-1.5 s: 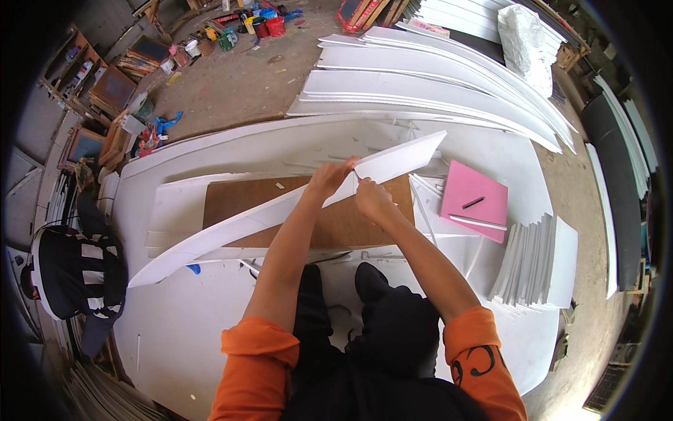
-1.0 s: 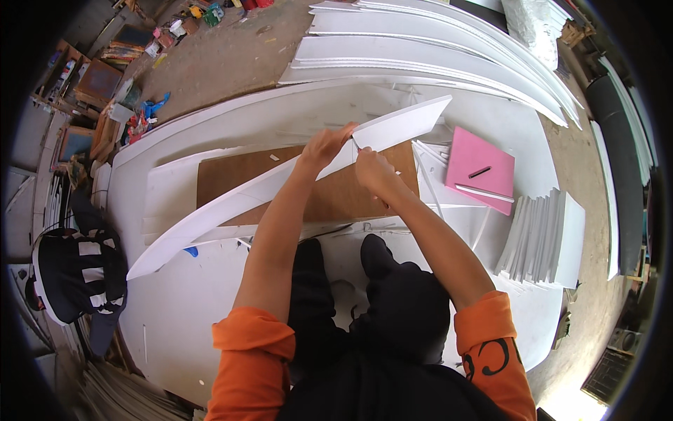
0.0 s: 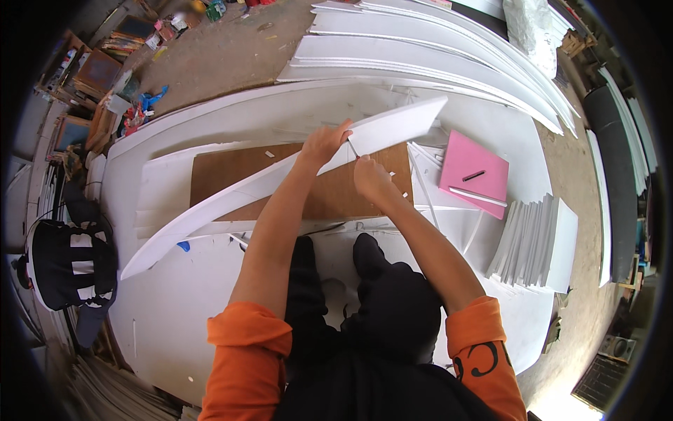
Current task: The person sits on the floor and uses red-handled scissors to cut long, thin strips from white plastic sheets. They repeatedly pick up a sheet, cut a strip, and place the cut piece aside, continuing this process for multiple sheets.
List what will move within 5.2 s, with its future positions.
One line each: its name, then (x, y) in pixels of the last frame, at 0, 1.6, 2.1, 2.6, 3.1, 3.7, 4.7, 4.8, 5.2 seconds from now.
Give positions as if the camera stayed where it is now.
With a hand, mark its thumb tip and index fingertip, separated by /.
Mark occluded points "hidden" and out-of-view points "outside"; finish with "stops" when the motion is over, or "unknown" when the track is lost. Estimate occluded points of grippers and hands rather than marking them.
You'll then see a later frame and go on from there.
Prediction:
red-handled utility knife: (357, 158) (353, 157) (355, 165) (353, 162) (359, 166) (354, 163) (358, 175) stops
left hand: (349, 134)/(347, 125) (344, 140)/(337, 131) (351, 145)/(340, 138) (353, 144)/(341, 141) stops
right hand: (359, 175)/(366, 168) (353, 171)/(359, 165) (351, 162)/(358, 162) (350, 163)/(359, 169) (360, 167)/(363, 169) (355, 175)/(359, 168) (361, 183)/(364, 179) (363, 185)/(365, 180) (354, 186)/(358, 178)

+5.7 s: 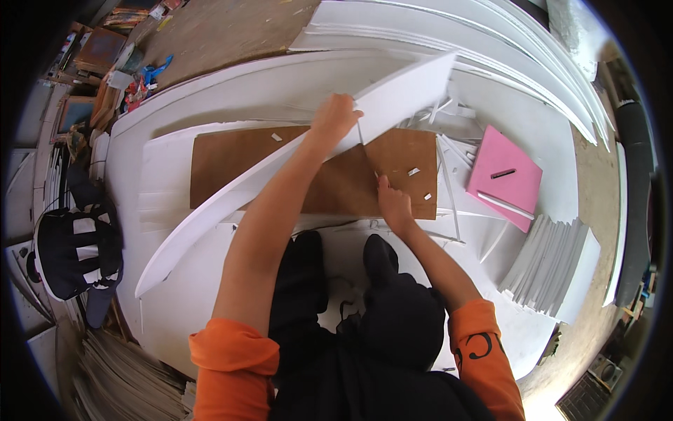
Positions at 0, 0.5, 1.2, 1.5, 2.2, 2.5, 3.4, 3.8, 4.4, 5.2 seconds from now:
red-handled utility knife: (376, 176) (414, 175) (441, 97) (476, 94) (461, 104) (437, 128) (442, 147) (430, 134) (440, 152) (425, 139)
long white foam sheet: (268, 172) (231, 172) stops
rectangular white foam panel: hidden (365, 72) (365, 123) (395, 161) (361, 140) (360, 145) (368, 144) stops
left hand: (362, 115)/(346, 112) (334, 69)/(322, 73) (329, 64)/(322, 73) (365, 96)/(318, 76) (365, 118)/(369, 93) (394, 103)/(387, 81) (400, 101)/(393, 85) (405, 112)/(399, 97) (401, 112)/(396, 93) (424, 108)/(414, 99)
right hand: (380, 189)/(386, 187) (412, 178)/(416, 180) (417, 120)/(430, 100) (440, 113)/(458, 95) (454, 105)/(450, 106) (441, 117)/(435, 133) (447, 143)/(441, 166) (432, 126)/(426, 156) (442, 151)/(434, 168) (423, 136)/(423, 156)

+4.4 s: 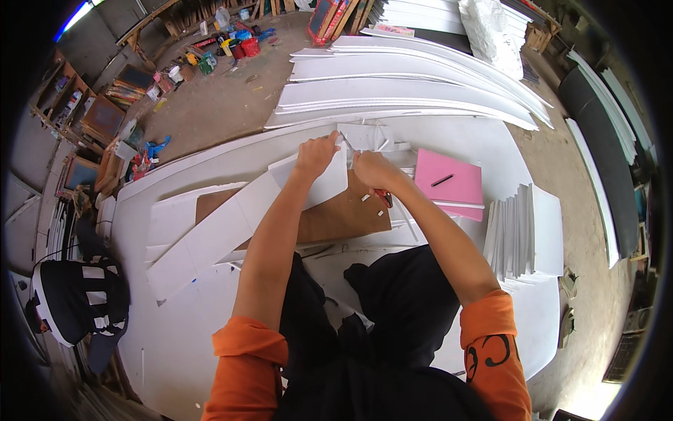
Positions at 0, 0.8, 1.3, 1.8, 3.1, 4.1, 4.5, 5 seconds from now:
red-handled utility knife: (361, 161) (355, 160) (359, 167) (354, 166) (358, 178) (355, 186) (356, 188) (354, 202)
left hand: (338, 149)/(332, 138) (349, 140)/(342, 137) (348, 141)/(341, 138) (347, 148)/(339, 141) stops
right hand: (360, 159)/(362, 174) (352, 158)/(358, 172) (362, 171)/(363, 181) (354, 171)/(355, 174) (355, 174)/(357, 179) (357, 187)/(358, 190) (360, 199)/(361, 194) (353, 205)/(357, 206)

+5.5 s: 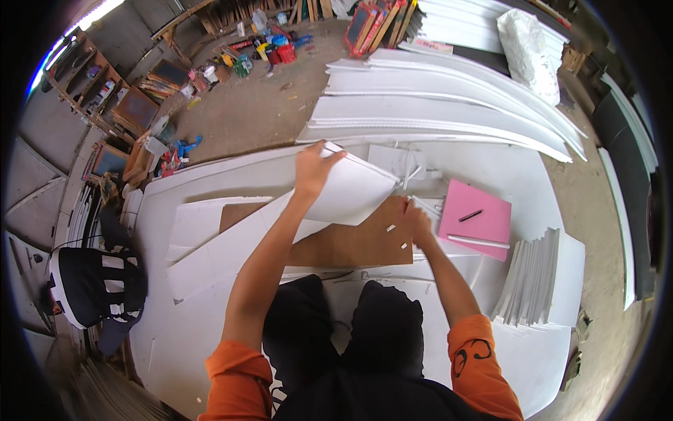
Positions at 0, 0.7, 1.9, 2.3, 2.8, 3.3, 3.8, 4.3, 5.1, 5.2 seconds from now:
red-handled utility knife: (407, 203) (417, 134) (413, 166) (423, 164) (453, 177) (421, 158) (396, 178) (396, 184) (379, 188) (378, 189)
rectangular white foam panel: (349, 189) (330, 162) (322, 199) (338, 191) (337, 177) (346, 203) (345, 201) (342, 208) stops
left hand: (342, 154)/(328, 149) (274, 157)/(264, 142) (272, 168)/(270, 159) (279, 159)/(276, 148) (270, 155)/(267, 146) (294, 167)/(279, 155) (352, 188)/(350, 166) (344, 181)/(342, 166) (354, 163)/(349, 157) (354, 162)/(348, 157)
right hand: (400, 207)/(410, 205) (406, 128)/(415, 101) (392, 158)/(399, 163) (417, 135)/(422, 146) (459, 152)/(454, 160) (399, 152)/(409, 161) (374, 160)/(381, 173) (380, 177)/(390, 186) (376, 185)/(387, 191) (374, 187)/(385, 193)

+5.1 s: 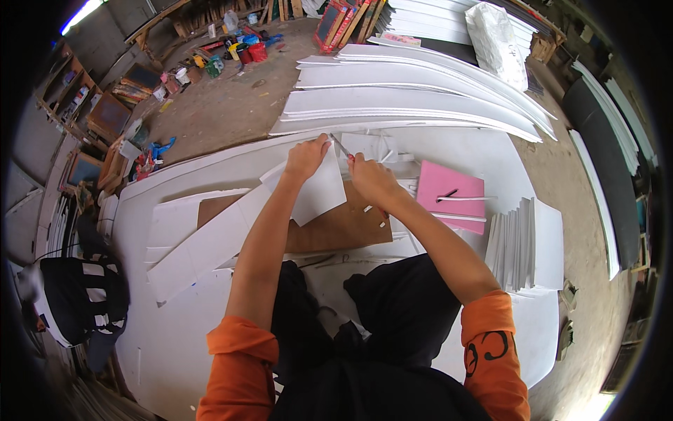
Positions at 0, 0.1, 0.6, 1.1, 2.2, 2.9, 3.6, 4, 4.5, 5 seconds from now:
red-handled utility knife: (354, 164) (354, 165) (351, 170) (346, 164) (352, 177) (353, 176) (356, 181) (368, 187) (366, 199) (366, 199)
rectangular white foam panel: (318, 186) (317, 186) (319, 187) (318, 188) (318, 190) (321, 187) (320, 186) (304, 201) (320, 183) (539, 215)
left hand: (328, 144)/(324, 140) (328, 144)/(323, 140) (331, 146)/(324, 146) (335, 153)/(331, 147) (334, 156)/(329, 146) (338, 159)/(334, 147) (342, 161)/(338, 149) (269, 174)/(264, 170) (268, 165)/(265, 163) (504, 188)/(497, 163)
right hand: (352, 161)/(362, 168) (350, 163)/(360, 169) (345, 166)/(355, 172) (340, 156)/(349, 161) (347, 174)/(354, 177) (349, 175)/(355, 177) (359, 183)/(364, 186) (368, 195)/(375, 193) (375, 161)/(377, 162) (560, 266)/(563, 262)

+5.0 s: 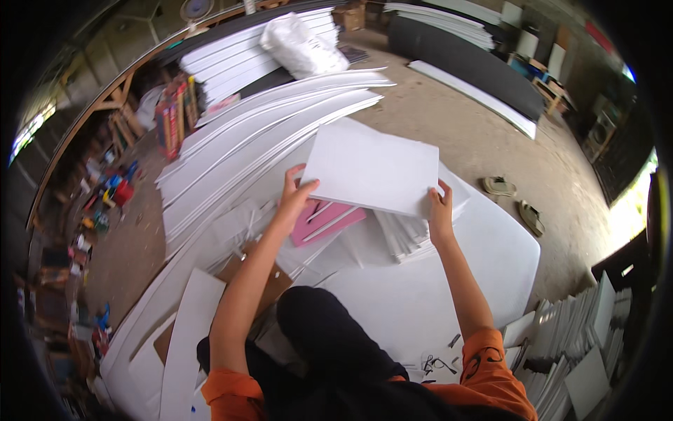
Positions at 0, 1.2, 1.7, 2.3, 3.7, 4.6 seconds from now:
red-handled utility knife: (250, 267) (250, 267) (250, 267) (250, 267) (226, 266) (210, 264)
long white foam sheet: (189, 332) (171, 339) (173, 352) (180, 338) (177, 296) (177, 298)
left hand: (317, 182)/(303, 166) (186, 293)/(175, 281) (189, 351)/(174, 339) (198, 338)/(181, 329) (211, 266)/(204, 263) (213, 266)/(206, 264)
right hand: (433, 187)/(437, 180) (280, 258)/(280, 259) (230, 290)/(225, 274) (242, 278)/(238, 266) (234, 267)/(246, 269) (213, 262)/(230, 269)

